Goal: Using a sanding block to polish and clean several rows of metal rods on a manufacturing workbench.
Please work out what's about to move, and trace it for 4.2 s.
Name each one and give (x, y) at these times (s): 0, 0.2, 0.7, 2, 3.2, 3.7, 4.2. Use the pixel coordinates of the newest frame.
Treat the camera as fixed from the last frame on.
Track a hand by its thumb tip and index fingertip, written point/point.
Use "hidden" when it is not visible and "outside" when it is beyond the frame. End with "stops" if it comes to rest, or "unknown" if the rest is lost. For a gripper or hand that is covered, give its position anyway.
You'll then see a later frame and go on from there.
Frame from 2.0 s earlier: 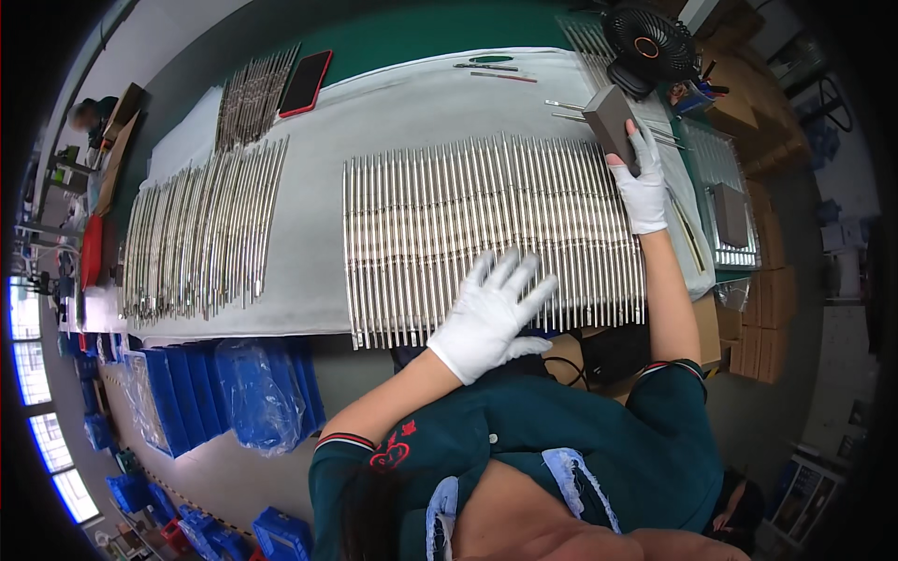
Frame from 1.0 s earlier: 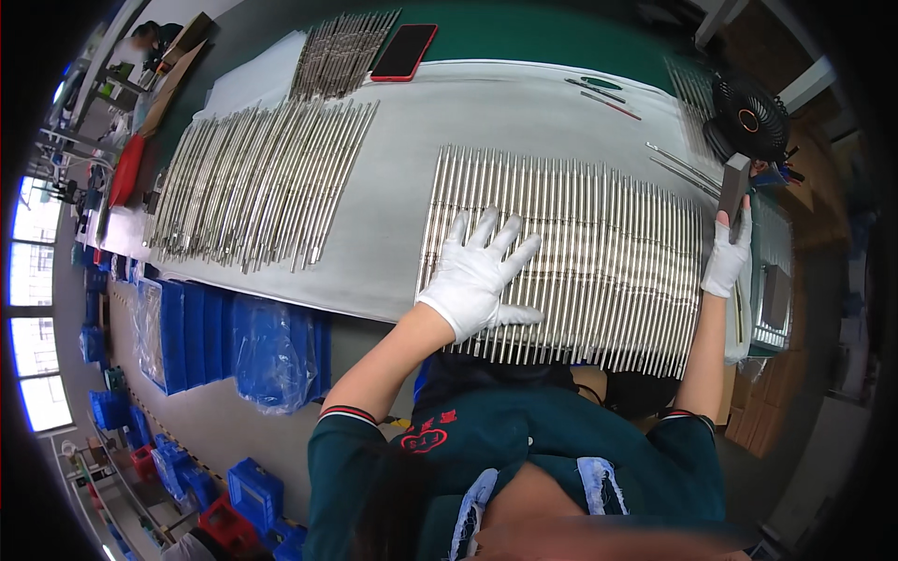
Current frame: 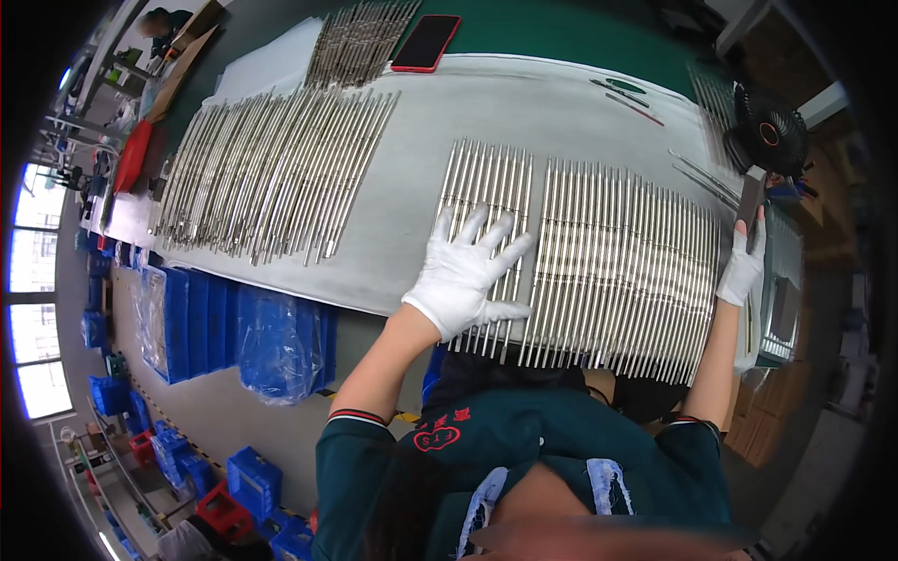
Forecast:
gray sanding block: (751, 198) (748, 196) (746, 195) (800, 240) (799, 248) (806, 255) (807, 255)
row of shiny metal rods: (584, 259) (579, 259) (578, 259) (565, 255) (581, 256) (581, 248) (564, 245)
left hand: (524, 311)/(524, 232) (487, 293)/(480, 219) (584, 350)/(608, 266) (562, 339)/(579, 253) (619, 360)/(650, 283) (616, 356)/(650, 280) (659, 375)/(693, 312)
right hand: (739, 220)/(759, 205) (736, 218)/(756, 203) (734, 215)/(754, 202) (775, 251)/(804, 254) (776, 263)/(796, 253) (791, 274)/(792, 252) (792, 275)/(793, 253)

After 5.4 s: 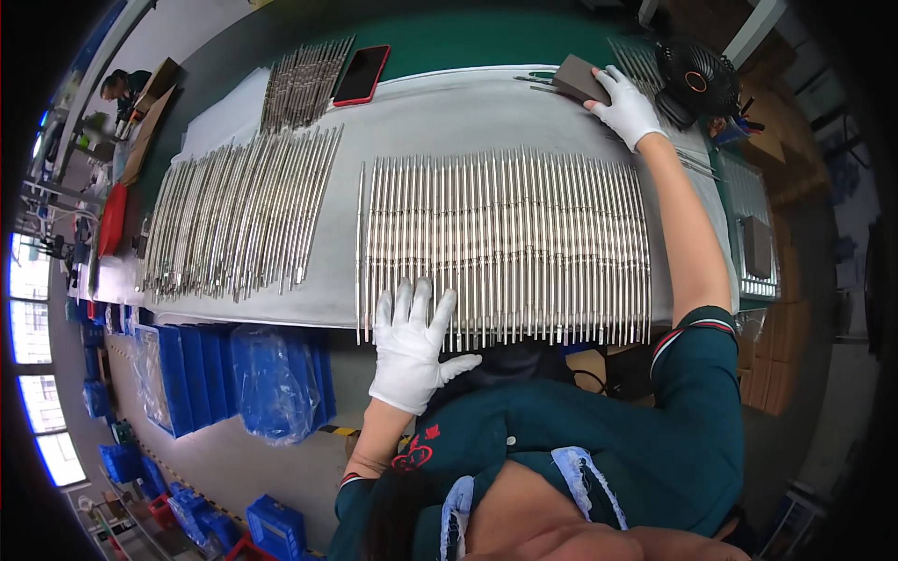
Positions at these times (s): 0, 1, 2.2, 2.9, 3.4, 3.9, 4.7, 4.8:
left hand: (475, 359)/(449, 289) (526, 355)/(530, 291) (525, 359)/(533, 294) (513, 366)/(526, 299) (511, 367)/(527, 299) (512, 362)/(527, 297) (522, 358)/(531, 294) (523, 356)/(532, 292)
right hand: (589, 100)/(597, 67) (474, 108)/(448, 124) (576, 232)/(568, 171) (621, 295)/(618, 242) (594, 302)/(584, 247) (614, 298)/(604, 243) (599, 295)/(590, 235) (558, 302)/(540, 238)

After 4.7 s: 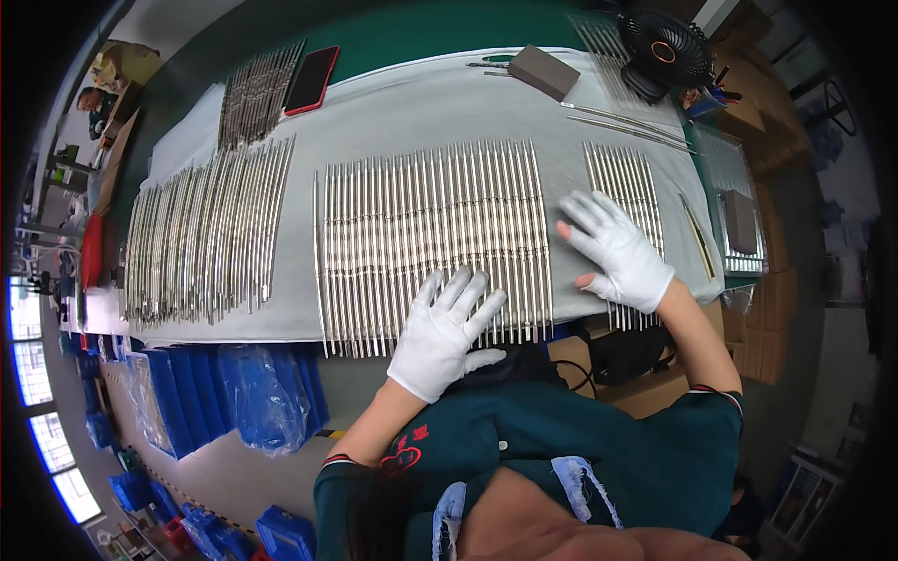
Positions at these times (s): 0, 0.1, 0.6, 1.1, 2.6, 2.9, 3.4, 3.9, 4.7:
left hand: (497, 355)/(499, 290) (498, 353)/(499, 288) (404, 330)/(370, 274) (384, 319)/(328, 266) (325, 296)/(314, 276) (323, 304)/(316, 285) (320, 310)/(308, 290) (319, 308)/(307, 288) (318, 295)/(311, 279)
right hand: (571, 286)/(558, 223) (526, 297)/(504, 231) (511, 300)/(479, 248) (484, 329)/(450, 271) (409, 319)/(372, 272) (398, 320)/(362, 276) (380, 324)/(344, 278) (405, 327)/(364, 282) unknown

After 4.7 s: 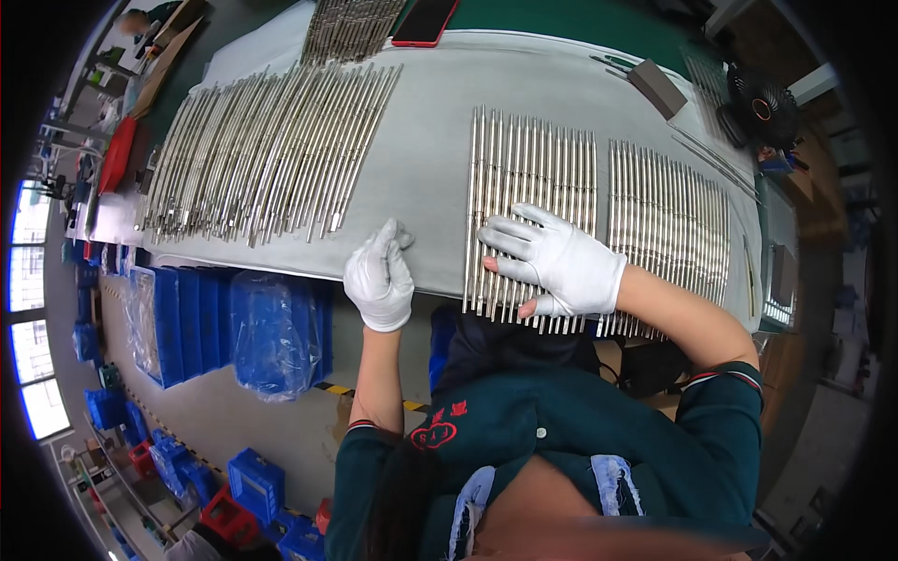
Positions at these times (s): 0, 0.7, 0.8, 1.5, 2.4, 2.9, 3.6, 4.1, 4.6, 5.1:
row of shiny metal rods: hidden (576, 223) (579, 223) (591, 231) (592, 232) (555, 229) (588, 238) (570, 240) (585, 242) (572, 233)
left hand: (392, 239)/(392, 219) (396, 236)/(397, 219) (396, 236)/(397, 219) (535, 343)/(551, 282) (482, 336)/(465, 259) (437, 297)/(404, 239) (409, 304)/(388, 237) (408, 302)/(381, 237) (402, 298)/(380, 235) (416, 298)/(380, 238)

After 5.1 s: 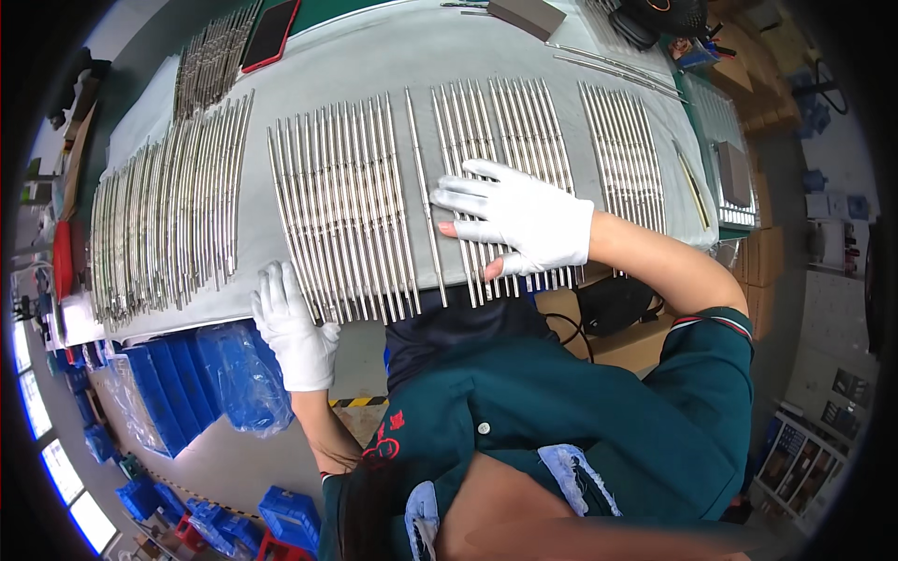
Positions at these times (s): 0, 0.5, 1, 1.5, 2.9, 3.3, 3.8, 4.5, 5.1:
row of shiny metal rods: (460, 194) (479, 187) (452, 191) (444, 190) (457, 185) (454, 187) (446, 194) stops
left hand: (335, 306)/(281, 261) (292, 280)/(278, 243) (276, 220)/(267, 191) (260, 224)/(259, 192) (253, 227)/(257, 195) (253, 225)/(257, 196) unknown
right hand: (488, 282)/(442, 221) (540, 283)/(499, 222) (528, 311)/(485, 259) (596, 259)/(572, 187) (613, 149)/(604, 98) (543, 115)/(535, 73) (507, 77)/(505, 74) (519, 82)/(514, 69) (524, 38)/outside

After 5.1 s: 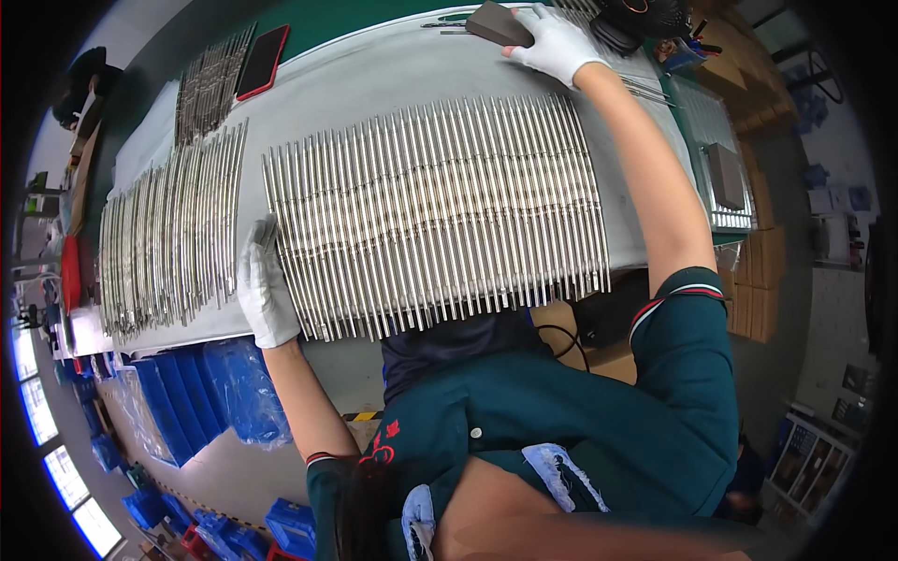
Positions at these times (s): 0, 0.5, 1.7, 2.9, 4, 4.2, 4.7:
gray sanding block: (500, 25) (547, 138) (592, 187) (484, 187) (535, 189) (576, 181) (546, 185)
left hand: (250, 248)/(256, 221) (225, 258)/(241, 221) unknown
right hand: (507, 53)/(520, 11) (571, 167)/(541, 133) (605, 221)/(584, 191) (509, 220)/(482, 195) (562, 223)/(537, 194) (599, 214)/(577, 186) (569, 216)/(542, 192)

